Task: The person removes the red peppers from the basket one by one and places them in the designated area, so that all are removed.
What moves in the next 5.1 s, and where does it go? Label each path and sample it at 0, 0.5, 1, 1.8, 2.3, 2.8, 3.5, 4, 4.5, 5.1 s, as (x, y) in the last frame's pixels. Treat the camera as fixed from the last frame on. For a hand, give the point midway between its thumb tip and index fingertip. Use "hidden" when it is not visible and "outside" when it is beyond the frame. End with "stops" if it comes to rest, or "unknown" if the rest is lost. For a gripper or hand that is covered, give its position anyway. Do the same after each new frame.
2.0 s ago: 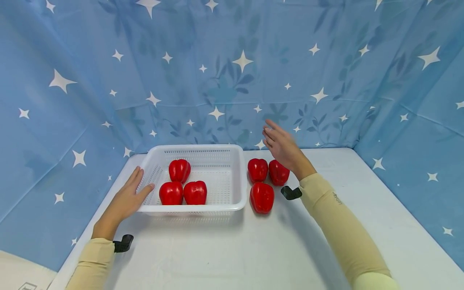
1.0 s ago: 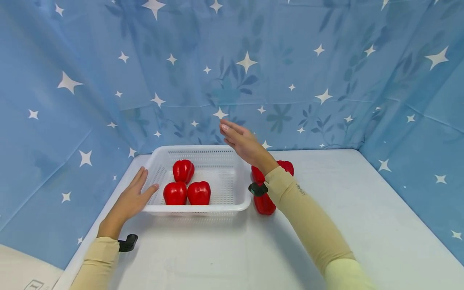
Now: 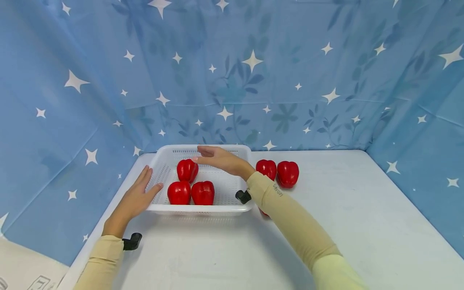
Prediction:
red bell pepper: (203, 193) (203, 193) (203, 193) (202, 194) (202, 193) (199, 190) (212, 179) (230, 171) (253, 165) (270, 169)
right hand: (199, 155) (195, 173) (200, 184) (201, 193) (202, 193) (199, 187) (213, 173) (231, 163) (256, 158) (275, 161)

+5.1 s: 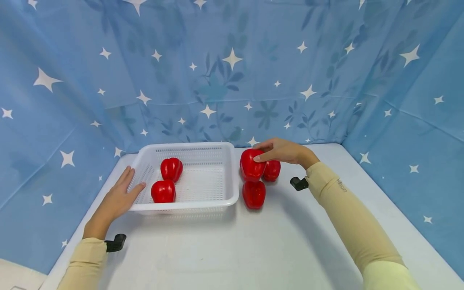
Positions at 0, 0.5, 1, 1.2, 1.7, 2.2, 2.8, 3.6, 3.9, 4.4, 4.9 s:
red bell pepper: (252, 164) (268, 170) (276, 178) (277, 182) (276, 188) (275, 189) stops
right hand: (257, 157) (273, 162) (282, 171) (283, 174) (282, 181) (280, 183) (287, 175) (272, 141) (253, 132) (223, 126) (200, 126)

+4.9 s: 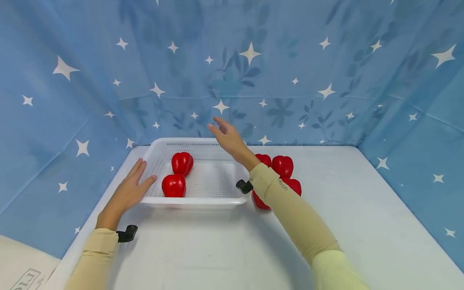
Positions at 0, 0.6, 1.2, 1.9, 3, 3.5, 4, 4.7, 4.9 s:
red bell pepper: (182, 164) (182, 164) (182, 164) (182, 164) (180, 164) (180, 162) (179, 154) (186, 138) (192, 136)
right hand: (214, 122) (197, 129) (188, 138) (185, 152) (183, 160) (184, 156) (184, 147) (192, 131) (199, 128)

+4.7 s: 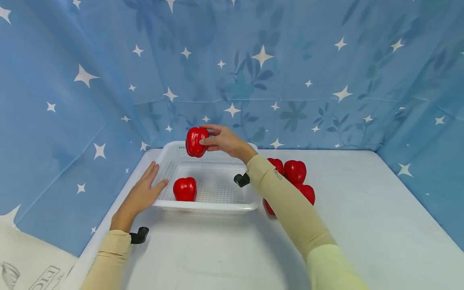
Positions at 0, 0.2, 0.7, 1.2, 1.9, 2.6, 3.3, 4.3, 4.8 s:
red bell pepper: (197, 142) (203, 139) (226, 139) (250, 142) (284, 148) (317, 155) (326, 169) (317, 174) (316, 174)
right hand: (203, 135) (209, 132) (233, 131) (256, 134) (293, 140) (327, 149) (334, 162) (324, 168) (331, 158)

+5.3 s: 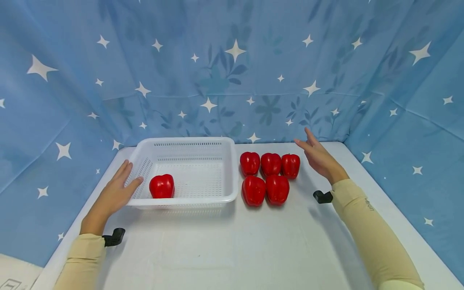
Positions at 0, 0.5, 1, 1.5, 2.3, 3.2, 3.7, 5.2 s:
right hand: (305, 134) (284, 127) (252, 127) (221, 123) (178, 132) (152, 166) (156, 180) (171, 183)

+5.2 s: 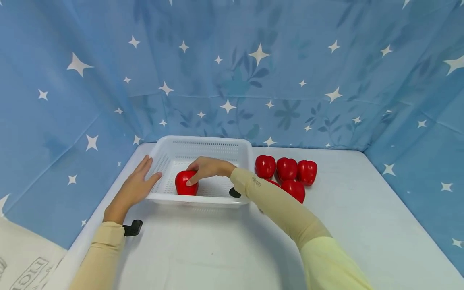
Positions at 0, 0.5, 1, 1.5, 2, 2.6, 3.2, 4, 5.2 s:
red bell pepper: (186, 183) (194, 175) (199, 171) (217, 168) (234, 166) (260, 167) (283, 169) (317, 179) (318, 194)
right hand: (189, 181) (197, 171) (203, 165) (222, 161) (240, 159) (265, 160) (290, 162) (324, 172) (324, 188)

